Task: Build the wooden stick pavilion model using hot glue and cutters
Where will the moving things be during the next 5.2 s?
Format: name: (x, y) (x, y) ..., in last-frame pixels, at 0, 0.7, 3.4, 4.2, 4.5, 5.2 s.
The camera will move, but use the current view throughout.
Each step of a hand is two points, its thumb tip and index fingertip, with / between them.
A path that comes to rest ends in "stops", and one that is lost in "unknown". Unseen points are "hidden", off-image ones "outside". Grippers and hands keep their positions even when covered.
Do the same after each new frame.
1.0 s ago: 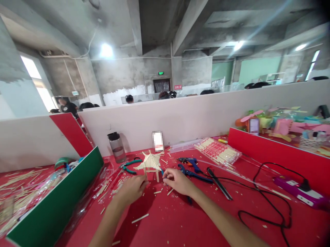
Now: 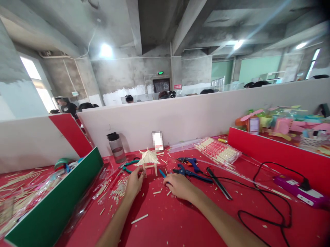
crumpled clear plastic wrapper: hidden hidden hidden hidden (128, 182) (155, 186)
left hand: (145, 171)/(147, 171) (158, 186)/(162, 183) unknown
right hand: (168, 184)/(164, 187) (169, 182)/(167, 181) (168, 182)/(167, 185) (168, 182)/(167, 185) (168, 182)/(167, 185) (154, 183)/(154, 183)

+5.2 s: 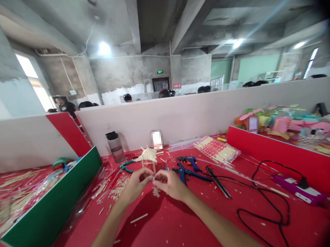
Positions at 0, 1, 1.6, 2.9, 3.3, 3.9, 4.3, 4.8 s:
crumpled clear plastic wrapper: (155, 185) (154, 186) (157, 188) (154, 202) (153, 200) (154, 191) (153, 183) (157, 184)
left hand: (154, 176)/(153, 178) (152, 175)/(154, 174) (155, 177)/(155, 178) (148, 202)/(152, 202) (150, 200)/(151, 202) (148, 190)/(146, 192) (148, 181)/(147, 183) (157, 184)/(153, 181)
right hand: (154, 182)/(153, 182) (157, 183)/(158, 185) (154, 181)/(157, 186) (161, 199)/(161, 199) (158, 202)/(155, 200) (157, 191)/(160, 195) (160, 182)/(160, 183) (158, 184)/(160, 187)

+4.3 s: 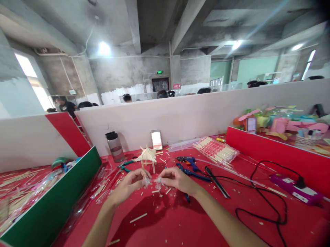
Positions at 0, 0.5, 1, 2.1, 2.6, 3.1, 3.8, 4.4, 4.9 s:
crumpled clear plastic wrapper: (153, 183) (156, 184) (156, 182) (156, 191) (155, 186) (155, 180) (157, 178) stops
left hand: (148, 181)/(146, 183) (156, 184)/(152, 181) (153, 180)/(150, 178) (152, 195)/(155, 187) (154, 185)/(151, 182) (157, 178)/(155, 180) (154, 176)/(153, 175) (156, 178)/(154, 176) (153, 176)/(151, 174)
right hand: (159, 181)/(159, 183) (157, 184)/(159, 187) (160, 181)/(162, 184) (161, 193)/(163, 193) (158, 187)/(159, 188) (155, 184)/(155, 183) (160, 176)/(162, 178) (160, 178)/(162, 180) (163, 177)/(164, 176)

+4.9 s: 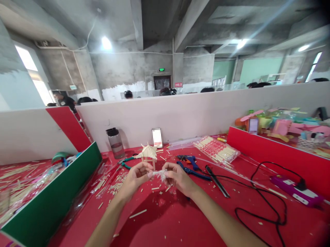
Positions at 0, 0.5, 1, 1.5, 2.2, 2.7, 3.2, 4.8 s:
crumpled clear plastic wrapper: (159, 175) (158, 173) (157, 171) (162, 175) (127, 176) (125, 178) (123, 182) hidden
left hand: (153, 173)/(152, 171) (159, 178)/(159, 173) (154, 171)/(154, 173) (159, 179)/(165, 175) (129, 170)/(132, 170) (121, 171)/(124, 171) (115, 172)/(118, 168) unknown
right hand: (164, 174)/(164, 173) (159, 173)/(160, 174) (163, 169)/(163, 171) (160, 179)/(163, 172) (160, 175)/(163, 170) (159, 175)/(162, 172) (159, 175)/(162, 172) (158, 189)/(156, 191)

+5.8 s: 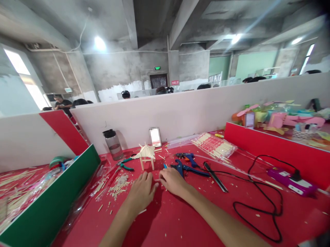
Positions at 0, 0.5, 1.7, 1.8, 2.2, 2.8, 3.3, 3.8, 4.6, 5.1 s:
short wooden stick: (159, 176) (162, 171) (162, 169) (162, 170) (159, 173) (157, 173) (157, 173) (156, 171) (156, 171) (150, 177)
left hand: (157, 184)/(153, 183) (149, 181)/(146, 172) (140, 188)/(138, 179) (134, 182)/(136, 178) (150, 174)/(144, 185) (156, 176)/(155, 183) (155, 177)/(156, 182) (156, 172)/(156, 174) (157, 171)/(157, 175) (153, 173)/(151, 178)
right hand: (161, 179)/(161, 180) (166, 170)/(165, 171) (165, 170)/(163, 170) (163, 170)/(162, 171) (161, 170)/(157, 172) (160, 171)/(158, 171) (159, 172)/(159, 173) (158, 172)/(157, 176) (157, 174)/(159, 182) (159, 170)/(160, 177)

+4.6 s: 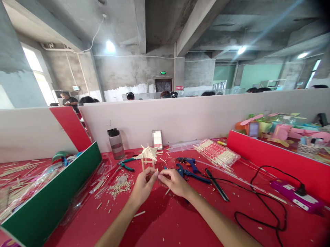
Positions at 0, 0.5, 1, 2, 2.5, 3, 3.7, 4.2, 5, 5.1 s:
wooden stick pavilion model: (148, 155) (148, 155) (148, 155) (148, 155) (148, 155) (148, 155) (148, 155) (149, 156) (153, 161) (153, 161)
short wooden stick: (157, 172) (151, 178) (152, 189) stops
longer wooden stick: (139, 214) (139, 214) (139, 214) (147, 198) (155, 186) (156, 182) (151, 170) stops
left hand: (159, 173)/(158, 177) (154, 174)/(151, 179) (148, 189)/(150, 189) (146, 198)/(148, 198) (158, 181)/(157, 184) (159, 176)/(159, 179) (155, 172)/(151, 172) (153, 171)/(150, 172) (155, 171)/(154, 172) (155, 171)/(154, 171)
right hand: (158, 176)/(160, 184) (161, 172)/(161, 179) (167, 175)/(165, 174) (163, 180)/(161, 180) (159, 179)/(158, 180) (159, 174)/(159, 175) (160, 174)/(155, 160) (159, 172)/(154, 160) (159, 173)/(159, 168) (159, 173)/(158, 168)

